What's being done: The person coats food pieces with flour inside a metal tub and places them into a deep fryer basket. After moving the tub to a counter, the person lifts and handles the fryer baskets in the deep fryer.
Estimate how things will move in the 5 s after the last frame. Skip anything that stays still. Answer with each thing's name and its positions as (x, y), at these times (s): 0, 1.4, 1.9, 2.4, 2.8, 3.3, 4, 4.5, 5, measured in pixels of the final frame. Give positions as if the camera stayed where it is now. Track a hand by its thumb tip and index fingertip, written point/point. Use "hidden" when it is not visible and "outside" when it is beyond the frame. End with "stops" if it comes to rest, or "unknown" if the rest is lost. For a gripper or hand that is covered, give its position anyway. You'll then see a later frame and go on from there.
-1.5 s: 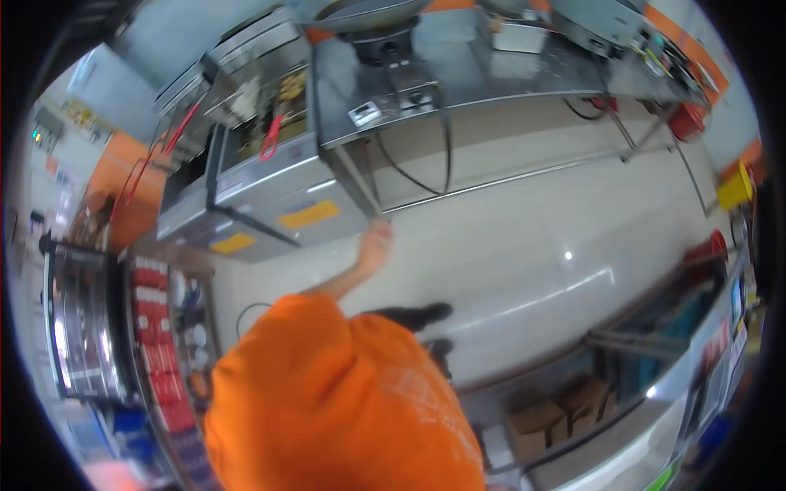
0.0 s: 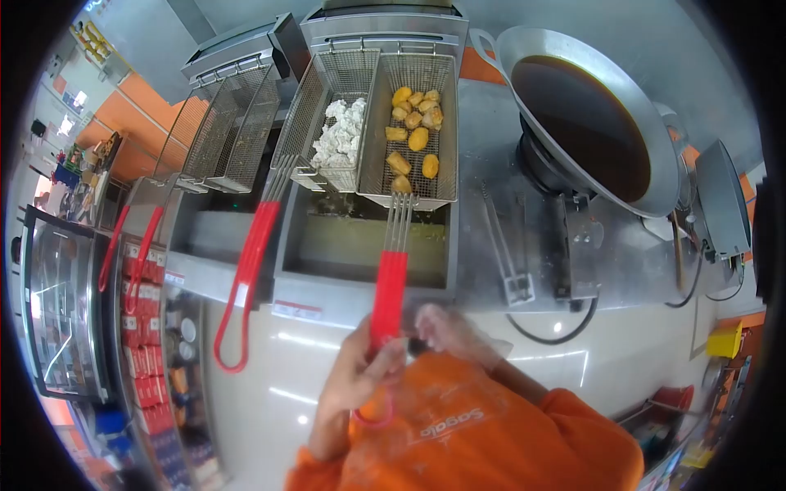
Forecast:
red-handled wire fryer basket with flour-coated pieces: (332, 137) (332, 137) (323, 134) (328, 152) (336, 169) (333, 169) (343, 166) stops
left hand: (399, 338)/(399, 333) (226, 285)/(272, 283) (182, 277)/(193, 276) (252, 339)/(252, 325) (287, 319)/(286, 311) (298, 300)/(297, 298) (222, 289)/(228, 294) (302, 475)/(210, 414) (455, 357)/(360, 277)
right hand: (430, 308)/(422, 328) (422, 340)/(420, 341) (364, 350)/(364, 350) (251, 273)/(246, 279) (270, 268)/(271, 280) (292, 257)/(285, 267) (366, 366)/(366, 352) (456, 366)/(451, 362) (487, 360)/(437, 368)

